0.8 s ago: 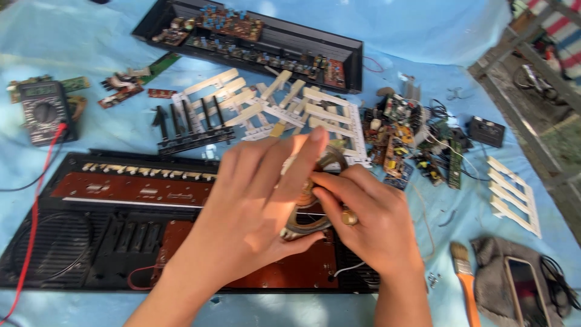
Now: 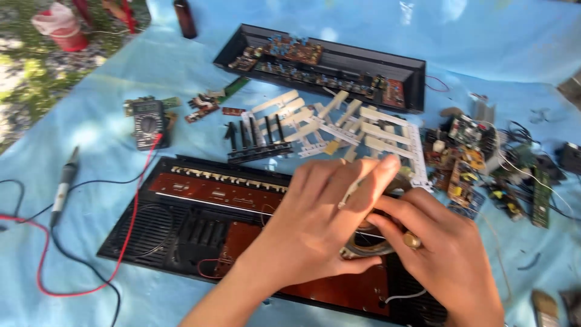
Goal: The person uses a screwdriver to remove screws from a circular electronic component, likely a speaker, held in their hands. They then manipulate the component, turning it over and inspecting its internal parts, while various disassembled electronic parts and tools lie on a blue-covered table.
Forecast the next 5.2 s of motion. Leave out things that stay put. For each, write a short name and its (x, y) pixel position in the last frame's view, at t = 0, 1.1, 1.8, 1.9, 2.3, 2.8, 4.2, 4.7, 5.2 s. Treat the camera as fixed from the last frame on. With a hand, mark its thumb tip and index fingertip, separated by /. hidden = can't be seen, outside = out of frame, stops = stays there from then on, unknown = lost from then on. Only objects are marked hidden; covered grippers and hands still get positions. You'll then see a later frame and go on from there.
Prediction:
round metal speaker frame: (370, 216) (373, 212) (386, 206) (383, 206) (378, 200) (377, 201) (373, 203) (334, 196) (403, 197)
small screwdriver with brass-colored cap: (411, 240) (463, 227) (456, 237) (449, 234) (428, 225) (422, 226) (446, 213) (356, 228) (432, 221)
left hand: (387, 263)/(385, 166) (381, 268)/(369, 174) (364, 206)/(354, 155) (361, 202)/(350, 149) (356, 196)/(349, 155) (356, 196)/(352, 157) (340, 193)/(345, 173) (318, 187)/(320, 174) (270, 171)/(271, 161)
right hand: (378, 221)/(372, 205) (426, 201)/(442, 167) (426, 192)/(430, 213) (418, 192)/(427, 218) (396, 197)/(421, 223) (395, 197)/(416, 219) (411, 192)/(425, 179) (328, 228)/(352, 159) (382, 233)/(438, 163)

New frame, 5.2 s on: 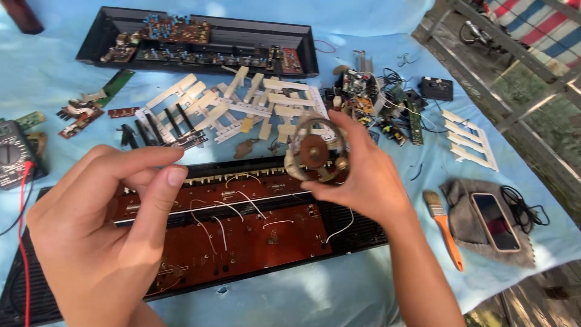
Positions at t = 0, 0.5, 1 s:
round metal speaker frame: (316, 151) (418, 154) (421, 149)
small screwdriver with brass-colored cap: (341, 163) (403, 159) (447, 157)
left hand: (177, 157)/(175, 148) (281, 166)/(296, 153) (300, 181)/(309, 169)
right hand: (306, 187)/(335, 113) (403, 163)/(438, 145) (436, 142)/(436, 166)

